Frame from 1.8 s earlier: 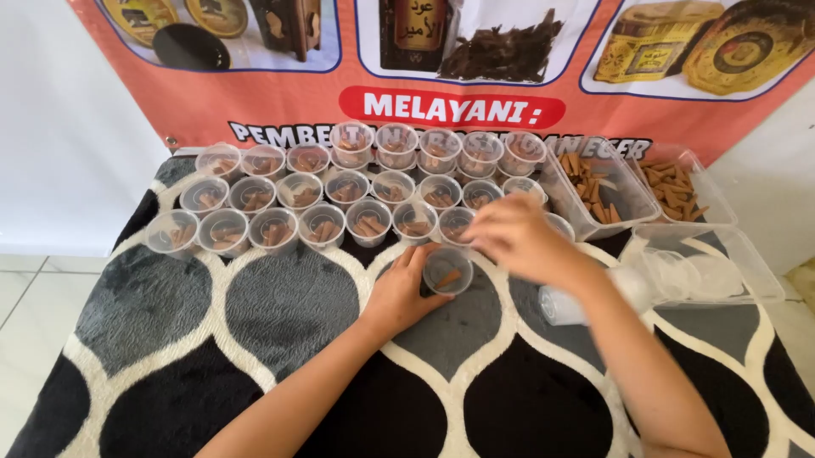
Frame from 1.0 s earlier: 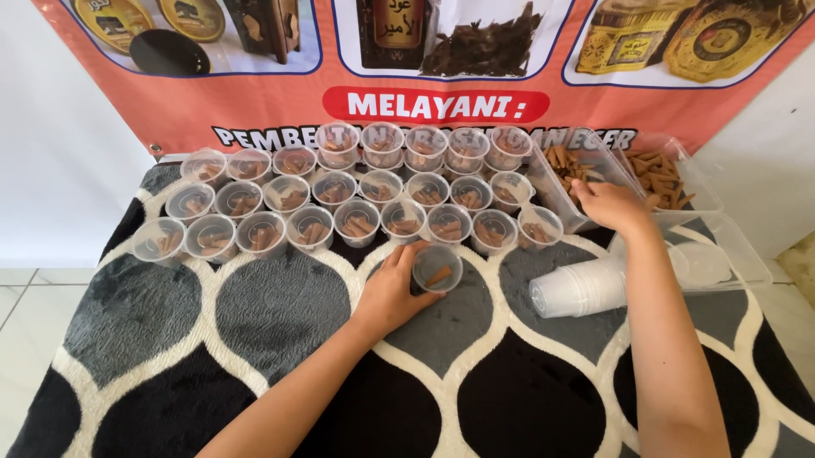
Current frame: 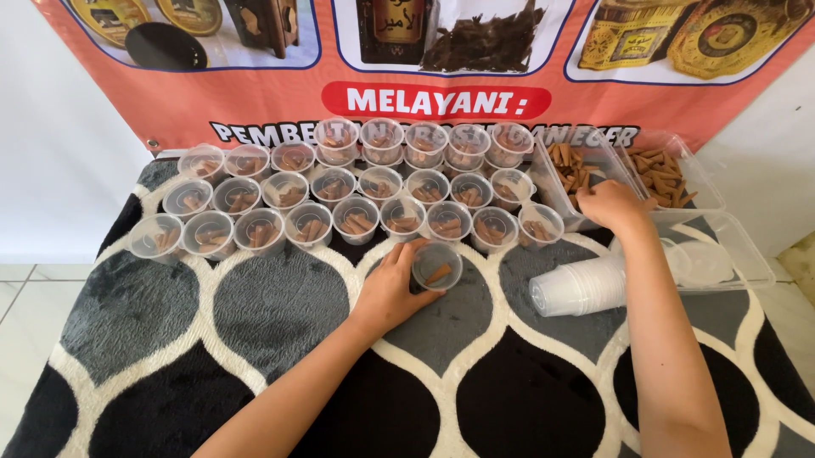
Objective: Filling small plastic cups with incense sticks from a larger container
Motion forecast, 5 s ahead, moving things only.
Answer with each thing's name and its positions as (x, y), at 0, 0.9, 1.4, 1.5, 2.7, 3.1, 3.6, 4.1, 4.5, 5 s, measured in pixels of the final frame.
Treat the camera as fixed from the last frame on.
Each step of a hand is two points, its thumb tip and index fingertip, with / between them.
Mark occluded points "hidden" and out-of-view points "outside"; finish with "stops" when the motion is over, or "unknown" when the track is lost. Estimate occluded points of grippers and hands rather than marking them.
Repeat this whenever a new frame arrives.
brown incense cone: hidden hidden (581, 207) (582, 207) (494, 235) (430, 264) stops
right hand: (572, 189)/(588, 202) (568, 197)/(584, 205) (568, 194)/(577, 196) (572, 191)/(578, 199) (484, 251)/(478, 248) (449, 278)/(440, 279) (456, 281)/(437, 283) (505, 233)/(484, 244) (592, 195)/(581, 189) (577, 200)/(566, 207)

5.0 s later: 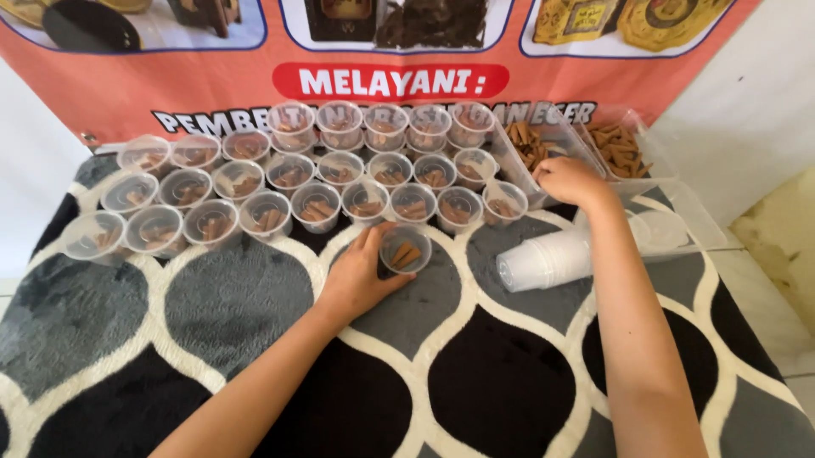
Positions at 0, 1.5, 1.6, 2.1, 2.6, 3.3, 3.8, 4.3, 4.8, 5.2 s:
brown incense cone: hidden (534, 155) (531, 150) (400, 225) (396, 246) stops
right hand: (540, 177)/(531, 184) (537, 160)/(538, 154) (533, 156)/(536, 149) (422, 234)/(420, 230) (411, 246)/(389, 233) (412, 245)/(405, 249) (408, 248)/(409, 255) (422, 206)/(420, 210) (522, 148)/(538, 169) (524, 152)/(540, 174)

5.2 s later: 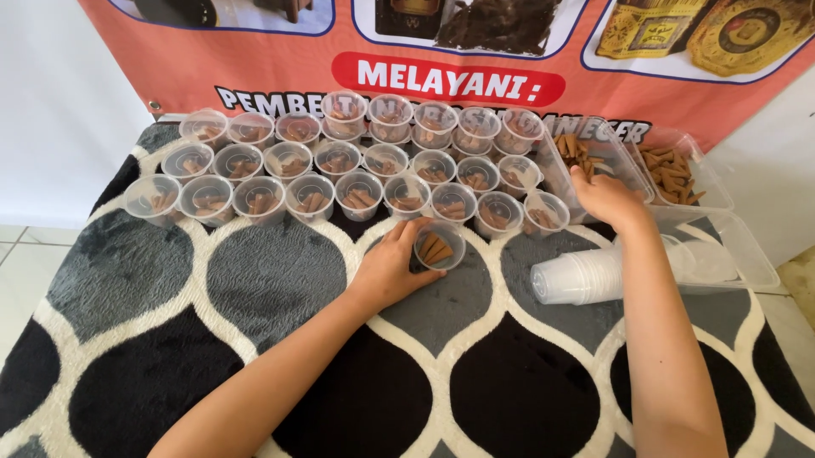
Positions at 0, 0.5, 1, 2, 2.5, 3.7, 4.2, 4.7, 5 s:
brown incense cone: hidden hidden hidden (605, 190) (598, 188) (437, 255) stops
right hand: (571, 165)/(583, 190) (574, 176)/(584, 189) (580, 181)/(582, 198) (587, 195)/(586, 203) (593, 193)/(586, 193) (452, 254)/(461, 259) (461, 236)/(463, 243) (595, 168)/(599, 175) (586, 168)/(593, 186)

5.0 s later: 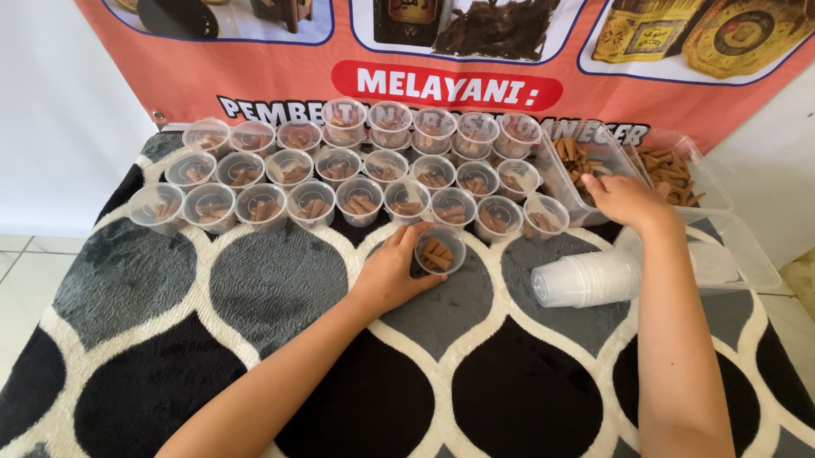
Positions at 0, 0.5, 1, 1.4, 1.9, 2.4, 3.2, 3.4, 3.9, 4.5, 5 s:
clear round plastic lid: hidden hidden hidden hidden hidden hidden hidden hidden (671, 260) (669, 251) (510, 213)
brown incense cone: hidden hidden hidden hidden (583, 184) (483, 216) (439, 257) hidden hidden hidden hidden
right hand: (585, 171)/(593, 189) (567, 162)/(578, 186) (565, 164)/(582, 213) (563, 164)/(585, 217) (573, 171)/(610, 205) (484, 218)/(486, 230) (445, 256)/(446, 260) (582, 182)/(569, 171) (681, 227)/(710, 253) (667, 224)/(687, 240) (537, 230)/(532, 226)

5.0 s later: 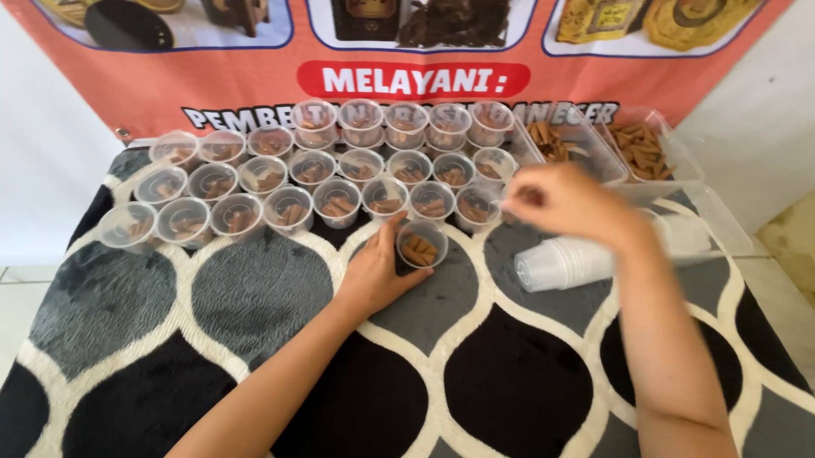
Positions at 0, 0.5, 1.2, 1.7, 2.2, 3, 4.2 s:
clear round plastic lid: (485, 204) (429, 234) (414, 235) (413, 226) (424, 230) (419, 240) (420, 239)
left hand: (431, 277)/(405, 215) (431, 275)/(402, 208) (423, 270)/(409, 224) (421, 259)/(403, 227) (430, 258)/(415, 220) (406, 230)/(406, 222) (406, 228)/(405, 217)
right hand: (512, 219)/(507, 215) (429, 264)/(439, 261) (416, 265)/(424, 254) (406, 260)/(422, 249) (430, 206)/(412, 208) (431, 222)/(415, 216) (434, 223)/(421, 214)

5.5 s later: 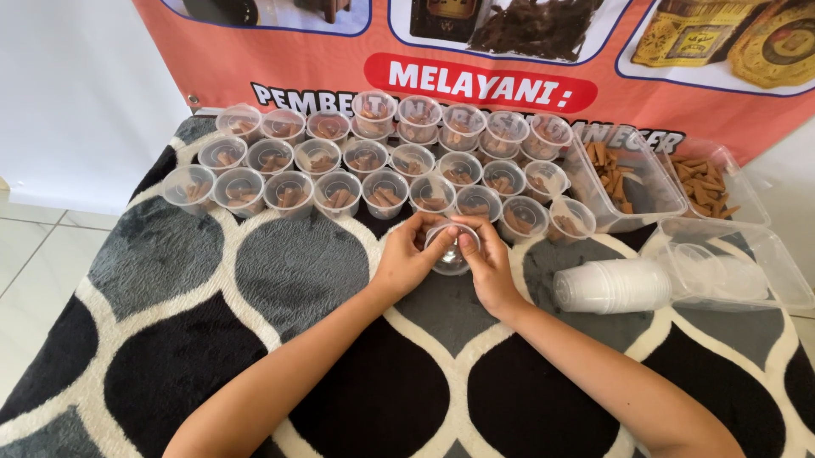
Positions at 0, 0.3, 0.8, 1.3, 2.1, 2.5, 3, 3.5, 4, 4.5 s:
small clear plastic cup: (451, 251) (451, 252) (450, 247) (463, 231) (452, 248) (453, 251) (470, 234) (445, 237) (450, 249) (449, 251)
clear round plastic lid: (451, 244) (453, 246) (452, 240) (464, 226) (455, 243) (454, 244) (471, 230) (446, 235) (450, 243) (450, 244)
left hand: (456, 231)/(449, 227) (458, 232)/(449, 227) (458, 227)/(446, 218) (454, 223)/(443, 212) (454, 231)/(446, 214) (455, 233)/(448, 217) (466, 242)/(450, 216) (440, 220)/(437, 204) (454, 233)/(444, 204) (459, 230)/(447, 208)
right hand: (461, 232)/(452, 216) (460, 232)/(452, 219) (466, 228)/(460, 214) (479, 226)/(482, 220) (457, 237)/(455, 214) (457, 238)/(456, 217) (475, 229)/(476, 206) (447, 241)/(462, 212) (450, 239)/(454, 217) (453, 239)/(457, 218)

